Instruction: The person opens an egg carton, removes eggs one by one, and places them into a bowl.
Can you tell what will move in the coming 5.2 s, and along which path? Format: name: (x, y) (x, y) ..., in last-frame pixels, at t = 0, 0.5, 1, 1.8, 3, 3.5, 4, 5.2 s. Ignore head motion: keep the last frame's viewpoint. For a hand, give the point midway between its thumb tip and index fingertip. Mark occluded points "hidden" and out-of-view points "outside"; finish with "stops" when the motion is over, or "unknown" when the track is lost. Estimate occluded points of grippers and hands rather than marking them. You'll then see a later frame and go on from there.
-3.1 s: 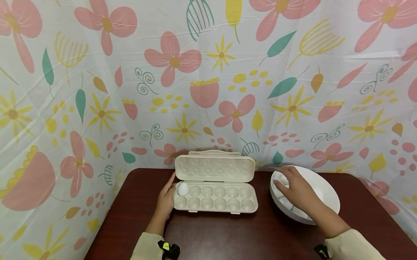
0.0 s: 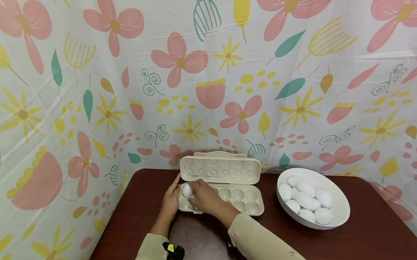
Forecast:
white egg: (187, 191) (187, 191) (186, 190) (186, 189) (205, 189) (220, 190) (242, 188) (294, 189)
right hand: (195, 192) (193, 190) (192, 191) (193, 189) (210, 190) (223, 190) (247, 189) (300, 189)

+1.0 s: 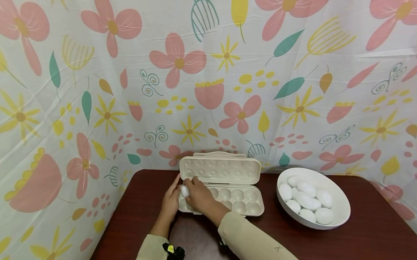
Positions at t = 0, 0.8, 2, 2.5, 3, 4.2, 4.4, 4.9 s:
white egg: (186, 191) (186, 190) (205, 190) (220, 191) (242, 188) (294, 189) (302, 192) (313, 194)
right hand: (192, 191) (193, 190) (209, 190) (223, 191) (247, 189) (300, 189) (308, 191) (319, 193)

